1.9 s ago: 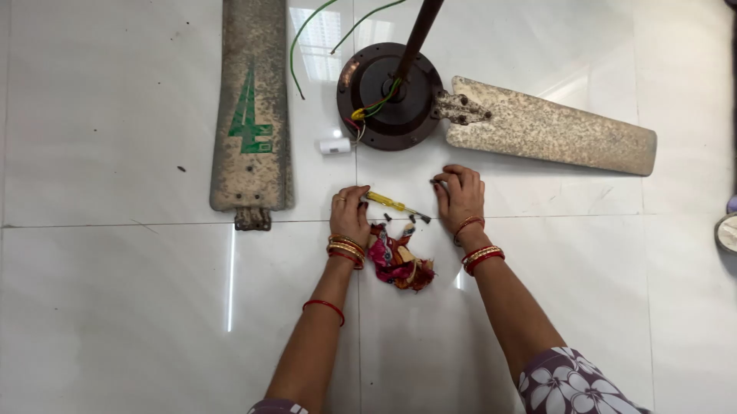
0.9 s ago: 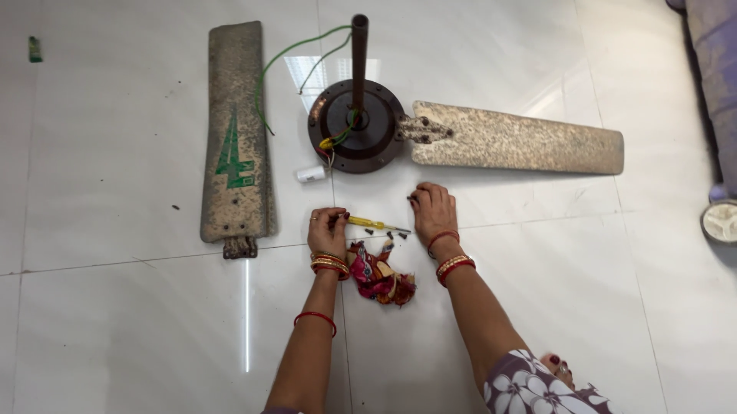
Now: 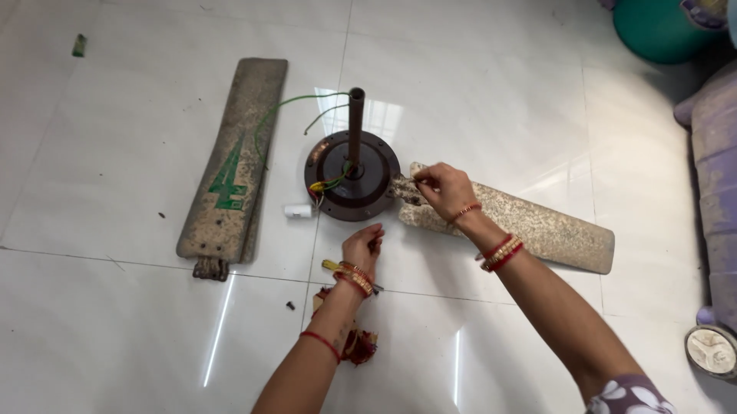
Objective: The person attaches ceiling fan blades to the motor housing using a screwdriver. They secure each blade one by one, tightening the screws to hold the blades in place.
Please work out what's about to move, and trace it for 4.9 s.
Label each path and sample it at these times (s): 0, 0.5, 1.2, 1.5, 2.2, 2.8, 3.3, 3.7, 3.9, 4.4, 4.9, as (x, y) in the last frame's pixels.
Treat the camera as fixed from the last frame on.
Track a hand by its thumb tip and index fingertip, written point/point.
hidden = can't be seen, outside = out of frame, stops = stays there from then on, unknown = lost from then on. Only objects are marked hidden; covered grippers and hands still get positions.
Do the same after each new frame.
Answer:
small dark screw: (412, 181) (403, 173) (393, 167) (390, 169) hidden hidden hidden hidden hidden hidden hidden
left hand: (372, 235)/(379, 230) (396, 206)/(402, 212) (394, 189)/(399, 194) (393, 189)/(399, 196) (395, 190)/(404, 202) (393, 188)/(400, 193) (393, 188)/(400, 199) (395, 195)/(399, 201) (398, 199)/(400, 200) (402, 211)/(401, 199) (404, 211)/(401, 207)
right hand: (419, 184)/(417, 178) (409, 177)/(404, 170) (398, 169)/(396, 160) (395, 167)/(393, 165) (398, 169)/(394, 166) (392, 163)/(390, 161) (393, 166)/(389, 164) (389, 172)/(392, 165) (385, 172)/(397, 165) (394, 178)/(401, 171) (401, 171)/(403, 173)

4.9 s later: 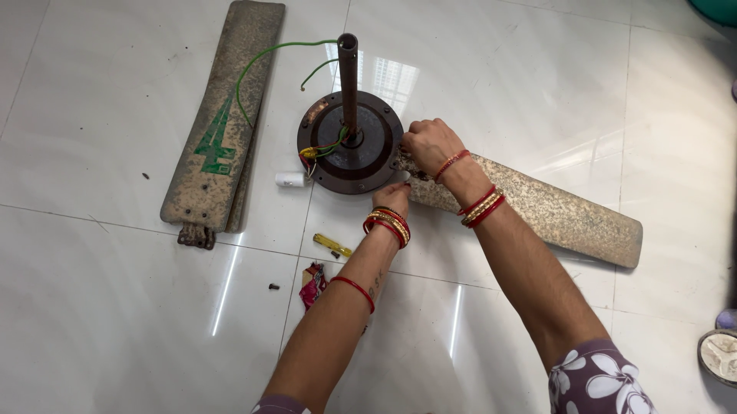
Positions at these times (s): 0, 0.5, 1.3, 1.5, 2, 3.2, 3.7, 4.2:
left hand: (408, 187)/(406, 182) (409, 190)/(402, 186) (407, 191)/(403, 186) (407, 192)/(403, 186) (393, 195)/(396, 187) (411, 186)/(411, 184) (413, 182)/(423, 182) (412, 183)/(422, 185)
right hand: (407, 144)/(410, 146) (404, 141)/(409, 139) (394, 145)/(410, 144) (393, 136)/(410, 145) (399, 130)/(429, 155) (407, 158)/(402, 150) stops

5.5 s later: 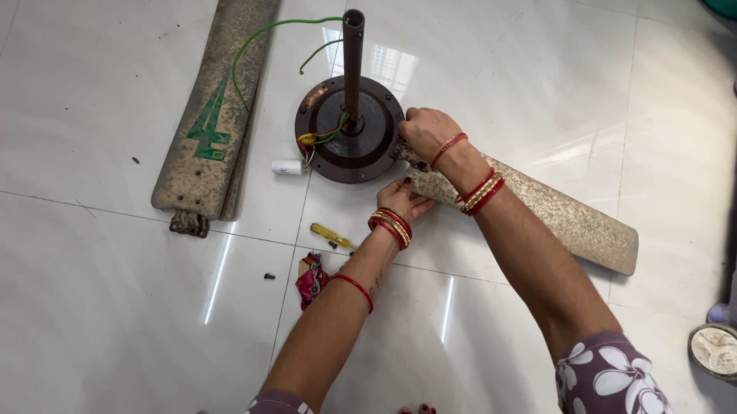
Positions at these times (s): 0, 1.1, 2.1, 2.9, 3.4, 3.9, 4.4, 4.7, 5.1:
left hand: (408, 178)/(418, 180) (410, 177)/(419, 179) (408, 176)/(418, 180) (338, 213)/(352, 197) (339, 224)/(344, 213) (407, 127)/(411, 119) (408, 129)/(411, 123) stops
right hand: (412, 131)/(411, 132) (406, 126)/(405, 128) (391, 131)/(408, 127) (380, 206)/(377, 201) (355, 231)/(354, 220) (404, 142)/(404, 135) (405, 141)/(408, 137) stops

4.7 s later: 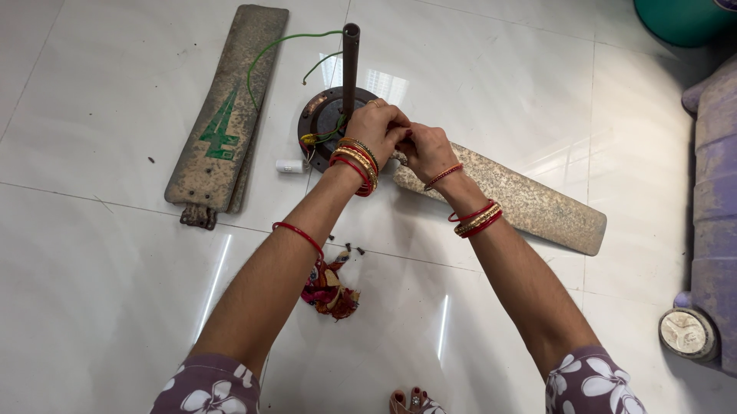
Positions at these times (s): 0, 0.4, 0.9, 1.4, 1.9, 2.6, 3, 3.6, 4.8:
right hand: (400, 144)/(402, 140) (403, 144)/(405, 141) (398, 138)/(395, 106) (402, 132)/(396, 108) (397, 133)/(398, 105) (395, 135)/(398, 101) (400, 134)/(399, 101) (398, 141)/(396, 116) (398, 141)/(397, 128)

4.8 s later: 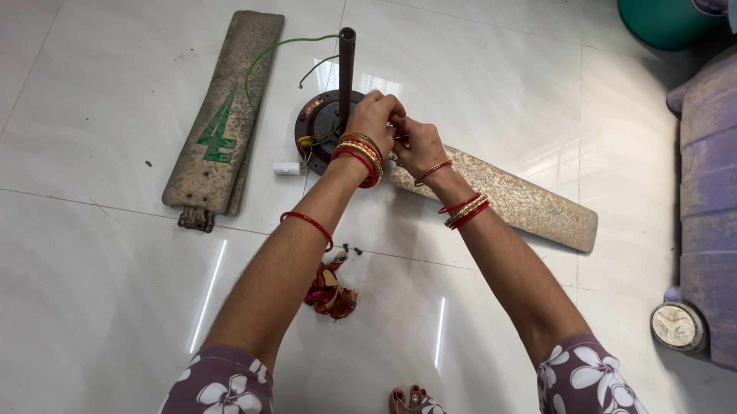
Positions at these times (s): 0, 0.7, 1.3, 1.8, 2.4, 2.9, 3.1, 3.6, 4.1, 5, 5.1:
left hand: (390, 125)/(396, 115) (401, 112)/(401, 104) (399, 109)/(402, 101) (400, 107)/(401, 101) (400, 107)/(401, 100) (401, 107)/(400, 101) (397, 103)/(402, 101) (400, 108)/(406, 99) (399, 113)/(402, 106) stops
right hand: (392, 140)/(391, 126) (401, 118)/(401, 108) (405, 119)/(402, 106) (407, 118)/(401, 104) (407, 118)/(403, 100) (408, 119)/(401, 99) (404, 119)/(403, 88) (406, 113)/(404, 83) (393, 122)/(396, 89) (401, 122)/(394, 103) (403, 119)/(399, 110)

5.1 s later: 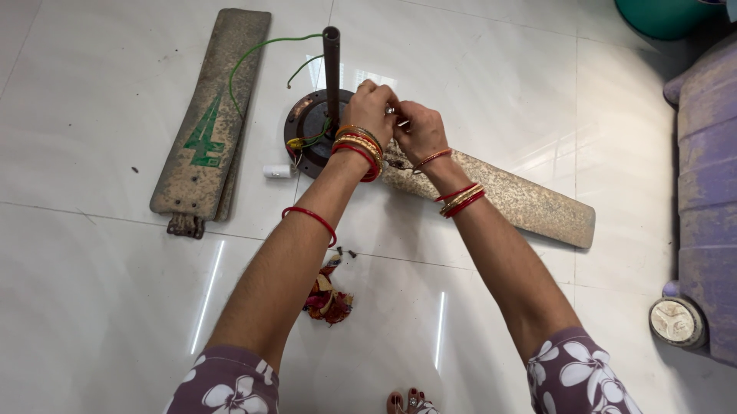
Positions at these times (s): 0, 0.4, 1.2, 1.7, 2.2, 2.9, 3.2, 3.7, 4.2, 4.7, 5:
yellow-handled screwdriver: (390, 112) hidden hidden hidden hidden hidden (395, 108) (384, 109) (379, 153) stops
left hand: (392, 113)/(391, 107) (391, 105)/(391, 99) (392, 111)/(389, 106) (388, 110)/(388, 106) (382, 111)/(388, 104) (387, 114)/(384, 108) (392, 110)/(390, 102) (383, 111)/(378, 108) (366, 138)/(360, 136) (359, 140)/(355, 140) (358, 141)/(354, 138)
right hand: (395, 120)/(390, 111) (395, 114)/(391, 102) (394, 120)/(387, 103) (388, 116)/(387, 105) (385, 121)/(381, 109) (390, 119)/(389, 115) (395, 115)/(395, 107) (384, 132)/(385, 120) (391, 134)/(385, 130) (388, 132)/(387, 127) (383, 135)/(390, 133)

